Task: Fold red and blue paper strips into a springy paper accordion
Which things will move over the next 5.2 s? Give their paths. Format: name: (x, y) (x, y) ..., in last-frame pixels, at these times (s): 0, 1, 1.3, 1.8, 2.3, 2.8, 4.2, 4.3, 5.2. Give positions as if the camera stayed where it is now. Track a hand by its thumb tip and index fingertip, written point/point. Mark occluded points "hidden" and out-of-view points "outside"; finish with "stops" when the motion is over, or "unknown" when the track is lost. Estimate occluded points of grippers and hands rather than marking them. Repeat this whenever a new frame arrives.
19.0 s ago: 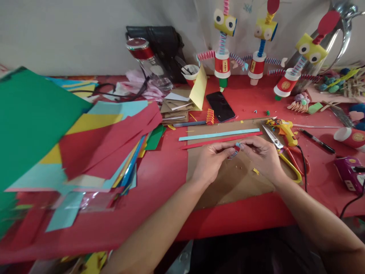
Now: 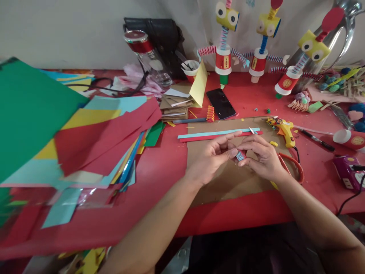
left hand: (242, 150)/(244, 134) (245, 158)/(236, 151) (246, 153)/(241, 153) (246, 153)/(241, 158) (243, 156)/(244, 160) (251, 159)/(243, 161) (245, 151)/(241, 156) (245, 152)/(242, 155) (246, 160)/(243, 160)
right hand: (235, 165)/(233, 152) (234, 162)/(232, 153) (235, 159)/(233, 151) (238, 159)/(231, 152) (243, 164)/(232, 156) (240, 162)/(230, 157) (241, 155)/(231, 152) (241, 156)/(230, 154) (242, 159)/(230, 156)

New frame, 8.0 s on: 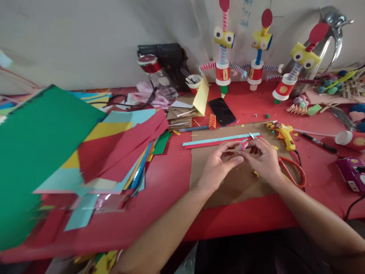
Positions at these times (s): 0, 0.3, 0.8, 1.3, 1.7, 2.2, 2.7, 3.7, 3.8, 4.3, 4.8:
red and blue folded paper accordion: (242, 147) (235, 150) (224, 150) (229, 149) (227, 145) (231, 148) (224, 148) (238, 153) (240, 152) (240, 144) (243, 149)
left hand: (245, 157)/(241, 144) (238, 151)/(239, 147) (233, 155)/(232, 144) (235, 154)/(234, 144) (228, 144)/(225, 143) (234, 150)/(231, 142) (226, 153)/(229, 150) (231, 159)/(236, 147) (235, 158)/(238, 145) (235, 152)/(237, 145) (240, 151)/(239, 150)
right hand: (240, 150)/(245, 152) (238, 157)/(239, 154) (247, 148)/(245, 149) (236, 155)/(233, 151) (234, 159)/(233, 150) (240, 154)/(238, 153) (250, 141)/(251, 140) (240, 158)/(234, 149) (240, 157)/(235, 151) (243, 149)/(246, 142) (242, 152)/(242, 147)

